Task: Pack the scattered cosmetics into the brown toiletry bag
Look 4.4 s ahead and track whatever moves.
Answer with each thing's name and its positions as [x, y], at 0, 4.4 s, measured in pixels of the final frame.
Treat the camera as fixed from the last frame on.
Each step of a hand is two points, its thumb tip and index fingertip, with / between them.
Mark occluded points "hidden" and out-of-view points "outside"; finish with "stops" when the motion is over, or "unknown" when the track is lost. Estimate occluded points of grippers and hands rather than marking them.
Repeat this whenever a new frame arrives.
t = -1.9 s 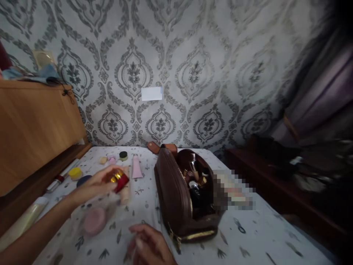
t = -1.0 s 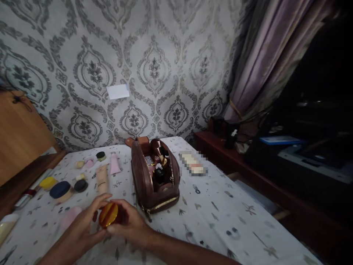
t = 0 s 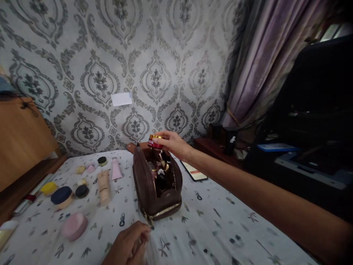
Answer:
red jar with gold lid: [156, 141] [147, 158]
left hand: [144, 238]/[150, 235] [135, 212]/[136, 213]
right hand: [151, 139]/[155, 136] [94, 229]/[93, 249]

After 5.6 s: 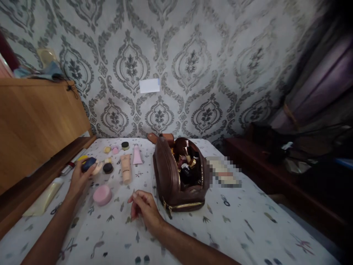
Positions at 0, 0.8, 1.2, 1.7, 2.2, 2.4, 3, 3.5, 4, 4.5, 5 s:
beige jar with navy lid: [90, 166] [129, 187] [132, 183] [132, 185] [130, 184] [129, 185] stops
left hand: [95, 163]/[91, 157] [132, 195]/[133, 171] [135, 190]/[134, 171] [127, 180]/[133, 172] stops
right hand: [133, 192]/[129, 203] [139, 185]/[134, 181] [140, 183]/[135, 182] [141, 178]/[129, 186] [137, 182]/[131, 185] [136, 185]/[133, 184] [137, 182]/[130, 187] [133, 192]/[133, 185] [135, 183]/[127, 190] [136, 181]/[127, 192] [136, 182]/[128, 189]

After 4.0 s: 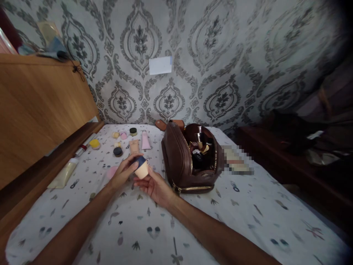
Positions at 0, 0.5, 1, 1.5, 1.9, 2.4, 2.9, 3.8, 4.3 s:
beige jar with navy lid: [141, 167] [142, 167] [141, 168] [143, 165] [141, 168] [145, 173] [149, 168] [188, 125] hidden
left hand: [138, 161]/[143, 155] [138, 162]/[143, 154] [139, 162]/[143, 157] [139, 163]/[143, 155] [139, 166]/[140, 154] [139, 171]/[144, 156] [136, 164]/[144, 157] [142, 164]/[148, 169] [147, 170]/[153, 174]
right hand: [147, 166]/[139, 172] [148, 164]/[139, 174] [148, 165]/[140, 171] [150, 164]/[140, 173] [141, 171]/[143, 164] [140, 185]/[140, 161] [148, 180]/[149, 159] [189, 132]/[187, 119] [186, 141]/[177, 132]

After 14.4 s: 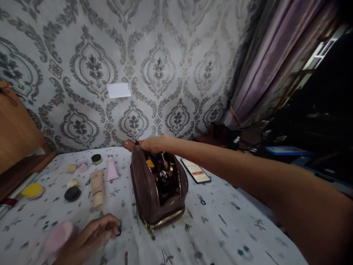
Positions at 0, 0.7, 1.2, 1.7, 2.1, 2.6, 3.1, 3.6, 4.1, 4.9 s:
small green jar with black lid: [97, 160] [97, 160] [97, 160] [97, 160] [96, 159] [101, 188] [106, 203] [109, 205] [105, 211] [103, 210]
left hand: [111, 229]/[119, 230] [107, 237]/[112, 238] [99, 241]/[107, 241] [95, 161]/[94, 157] [98, 161]/[98, 156] [100, 192]/[104, 177] [109, 211]/[106, 192] [105, 215]/[106, 197] [104, 219]/[98, 201] [106, 216]/[102, 199]

